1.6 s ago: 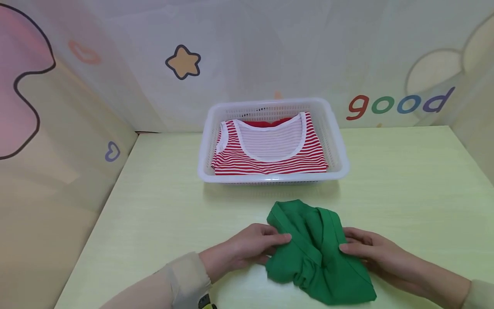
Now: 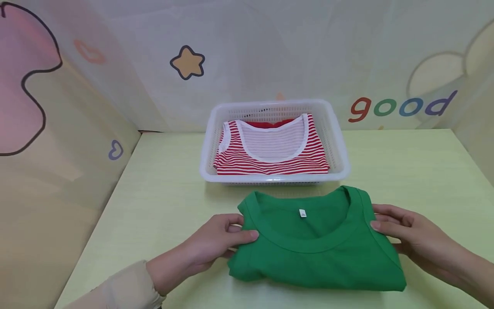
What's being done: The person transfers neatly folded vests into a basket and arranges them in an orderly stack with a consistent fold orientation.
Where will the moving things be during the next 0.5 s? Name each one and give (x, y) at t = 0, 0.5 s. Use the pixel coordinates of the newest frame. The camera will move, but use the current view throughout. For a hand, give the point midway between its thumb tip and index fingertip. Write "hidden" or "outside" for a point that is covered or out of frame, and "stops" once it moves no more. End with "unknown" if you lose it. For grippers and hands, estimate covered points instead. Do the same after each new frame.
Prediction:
green folded vest: (313, 243) (304, 226)
left hand: (258, 229) (243, 216)
right hand: (363, 211) (363, 192)

